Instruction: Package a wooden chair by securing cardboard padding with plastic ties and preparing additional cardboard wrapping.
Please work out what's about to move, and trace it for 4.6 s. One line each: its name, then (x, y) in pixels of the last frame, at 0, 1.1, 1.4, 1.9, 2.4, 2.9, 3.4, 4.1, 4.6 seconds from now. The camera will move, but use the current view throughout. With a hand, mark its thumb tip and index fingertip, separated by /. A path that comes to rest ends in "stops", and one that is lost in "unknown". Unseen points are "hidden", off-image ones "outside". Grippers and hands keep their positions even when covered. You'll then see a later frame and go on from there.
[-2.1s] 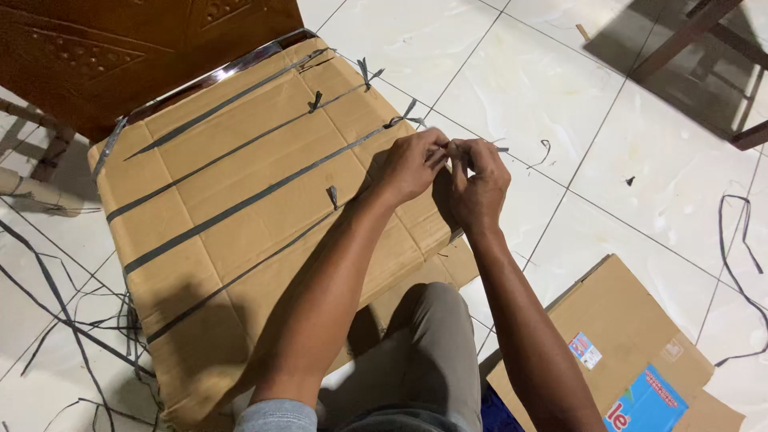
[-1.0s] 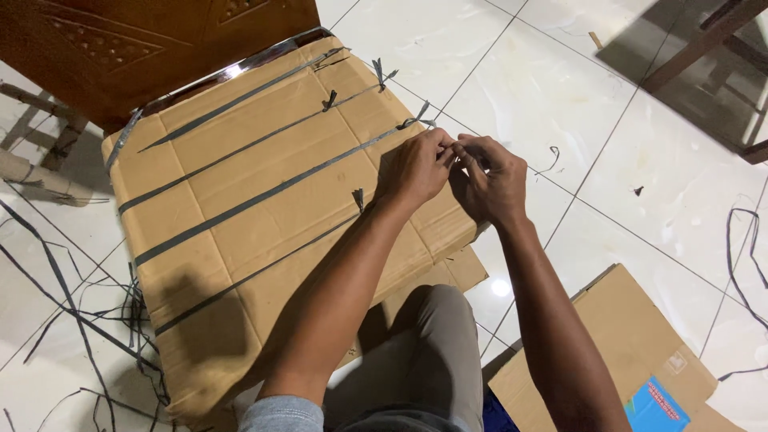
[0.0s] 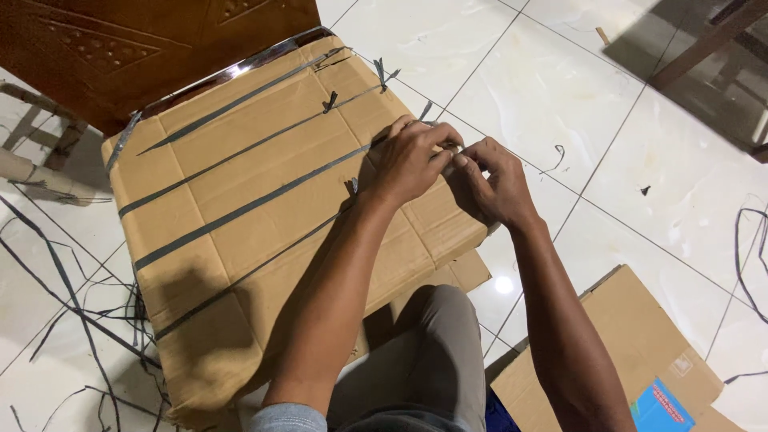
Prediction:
dark plastic tie with a knotted joint: (314, 232) (314, 245) (318, 243) (316, 246) (316, 246) (317, 248) (317, 246) (320, 246) (310, 245)
left hand: (445, 155)/(453, 144) (464, 150)/(461, 147) (464, 143)/(456, 153) (466, 136)/(457, 158) (462, 141)/(456, 160) (466, 140)/(459, 164) (471, 140)/(462, 163) (470, 140)/(465, 159) (455, 182)/(447, 146)
right hand: (459, 156)/(458, 163) (464, 139)/(464, 153) (464, 142)/(464, 149) (459, 144)/(465, 140) (461, 141)/(467, 136) (482, 135)/(483, 151) (467, 150)/(470, 159) (463, 136)/(461, 141) (458, 141)/(459, 142)

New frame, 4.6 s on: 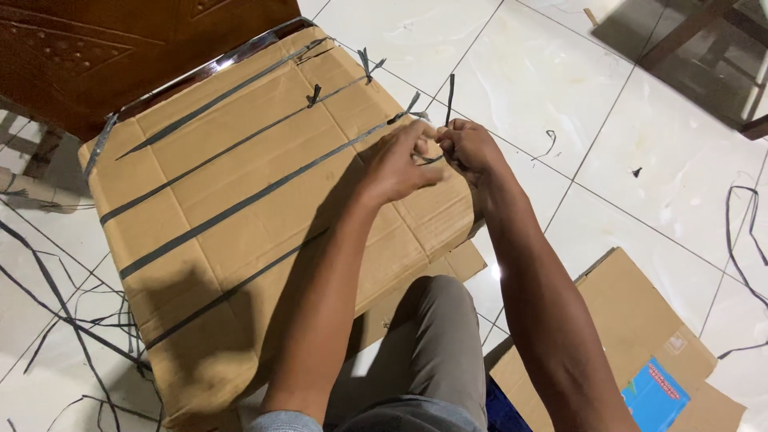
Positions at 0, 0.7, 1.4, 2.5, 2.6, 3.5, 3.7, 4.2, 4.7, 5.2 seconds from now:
left hand: (443, 176)/(434, 140) (435, 157)/(428, 162) (432, 151)/(427, 162) (430, 154)/(431, 167) (434, 155)/(432, 166) (434, 162)/(433, 166) (436, 161)/(434, 167) (432, 161)/(430, 165) stops
right hand: (445, 134)/(446, 135) (439, 133)/(443, 135) (448, 132)/(449, 137) (453, 153)/(454, 146) (459, 153)/(456, 155) (448, 148)/(452, 154) (447, 150)/(456, 140) (444, 159)/(446, 156) (446, 152)/(446, 165) (448, 150)/(449, 160)

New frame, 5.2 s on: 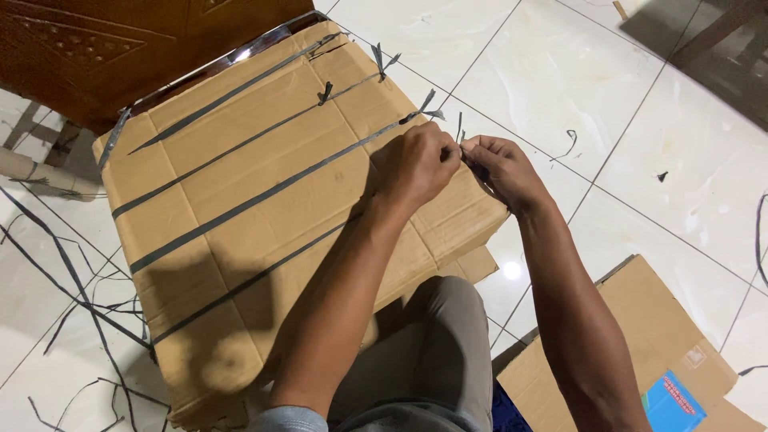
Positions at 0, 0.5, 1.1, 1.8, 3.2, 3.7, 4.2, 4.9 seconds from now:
dark plastic tie with a knotted joint: (313, 241) (318, 242) (313, 242) (314, 243) (317, 214) stops
left hand: (446, 154)/(449, 157) (449, 155)/(443, 157) (451, 154)/(447, 159) (451, 155)/(441, 162) (390, 278)/(393, 264) (307, 335)/(299, 310) (307, 329)/(310, 310) (297, 329)/(300, 312)
right hand: (464, 148)/(465, 158) (472, 154)/(474, 164) (465, 153)/(467, 160) (467, 149)/(467, 157) (477, 148)/(483, 165) (485, 145)/(488, 162) (479, 147)/(486, 177) (493, 140)/(492, 178)

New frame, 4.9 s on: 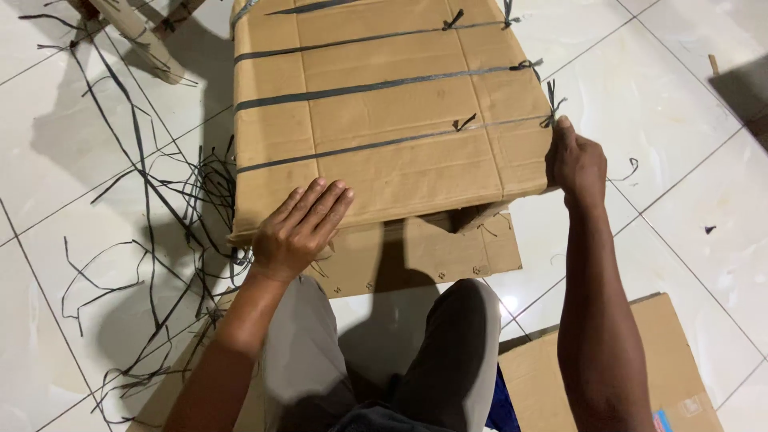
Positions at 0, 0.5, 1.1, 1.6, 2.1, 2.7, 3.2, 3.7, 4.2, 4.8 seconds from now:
long dark plastic tie: (138, 168) (138, 168) (138, 168) (138, 168) (138, 168) (138, 168) (138, 168) (142, 186) (121, 193) (125, 216)
left hand: (336, 210)/(348, 193) (321, 200)/(331, 187) (318, 188)/(329, 177) (309, 233)/(305, 208) (210, 278)/(208, 271) (228, 289)/(225, 284) (206, 288)/(204, 280) (218, 266)/(213, 267) (199, 264)/(194, 260) (267, 241)/(270, 239)
right hand: (565, 118)/(547, 158) (556, 135)/(538, 173) (566, 127)/(552, 163) (373, 154)/(369, 138) (278, 155)/(285, 149) (270, 152)/(272, 143) (270, 155)/(272, 144) (265, 148)/(265, 137) (266, 152)/(267, 140) (263, 191)/(265, 180)

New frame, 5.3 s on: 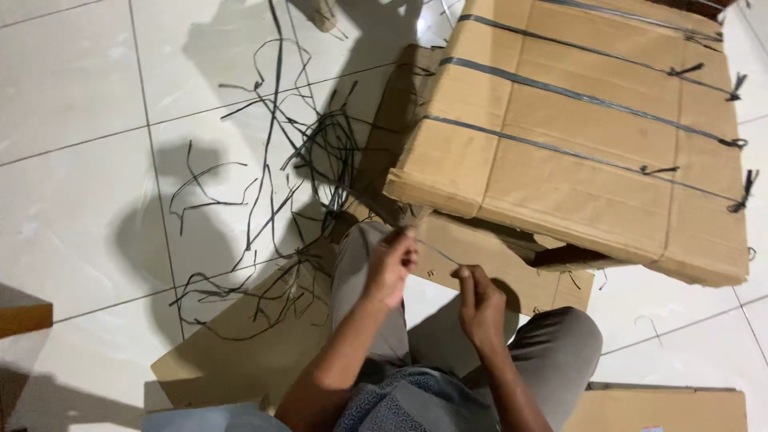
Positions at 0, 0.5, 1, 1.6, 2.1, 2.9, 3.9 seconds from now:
long dark plastic tie: (342, 186) (357, 188) (472, 263) (415, 245) (486, 214) (454, 164) (525, 170)
left hand: (415, 229)/(411, 237) (311, 155)/(325, 163) (453, 305)/(444, 315) (341, 226)/(341, 227) (365, 158)/(369, 157) (457, 143)/(479, 145) (629, 193)/(626, 197)
right hand: (463, 271)/(453, 275) (490, 336)/(495, 340) (465, 284)/(441, 274) (586, 282)/(578, 279) (675, 290)/(676, 283) (742, 208)/(739, 210) (754, 216)/(750, 216)

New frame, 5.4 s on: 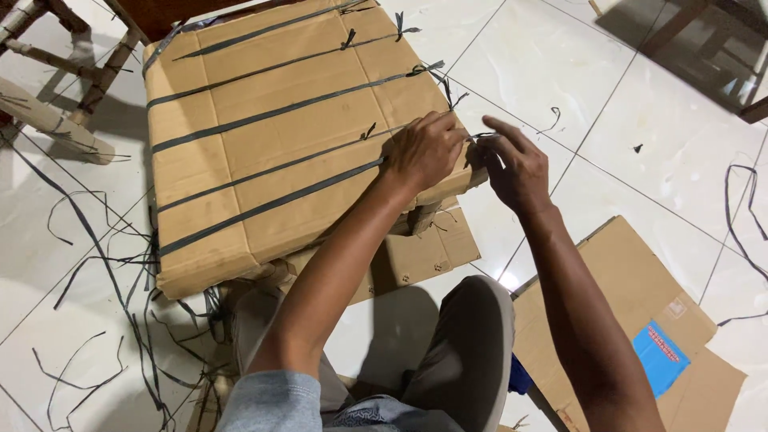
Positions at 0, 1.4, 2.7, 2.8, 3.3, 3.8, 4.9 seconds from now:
left hand: (457, 138)/(461, 139) (469, 132)/(466, 139) (475, 144)/(483, 134) (480, 143)/(485, 138) (470, 133)/(484, 101) (476, 142)/(488, 133) (482, 142)/(479, 138)
right hand: (488, 147)/(481, 143) (483, 138)/(487, 136) (488, 137)/(480, 141) (488, 137)/(481, 141) (486, 138)/(482, 139) (488, 136)/(481, 137) (487, 141)/(490, 131)

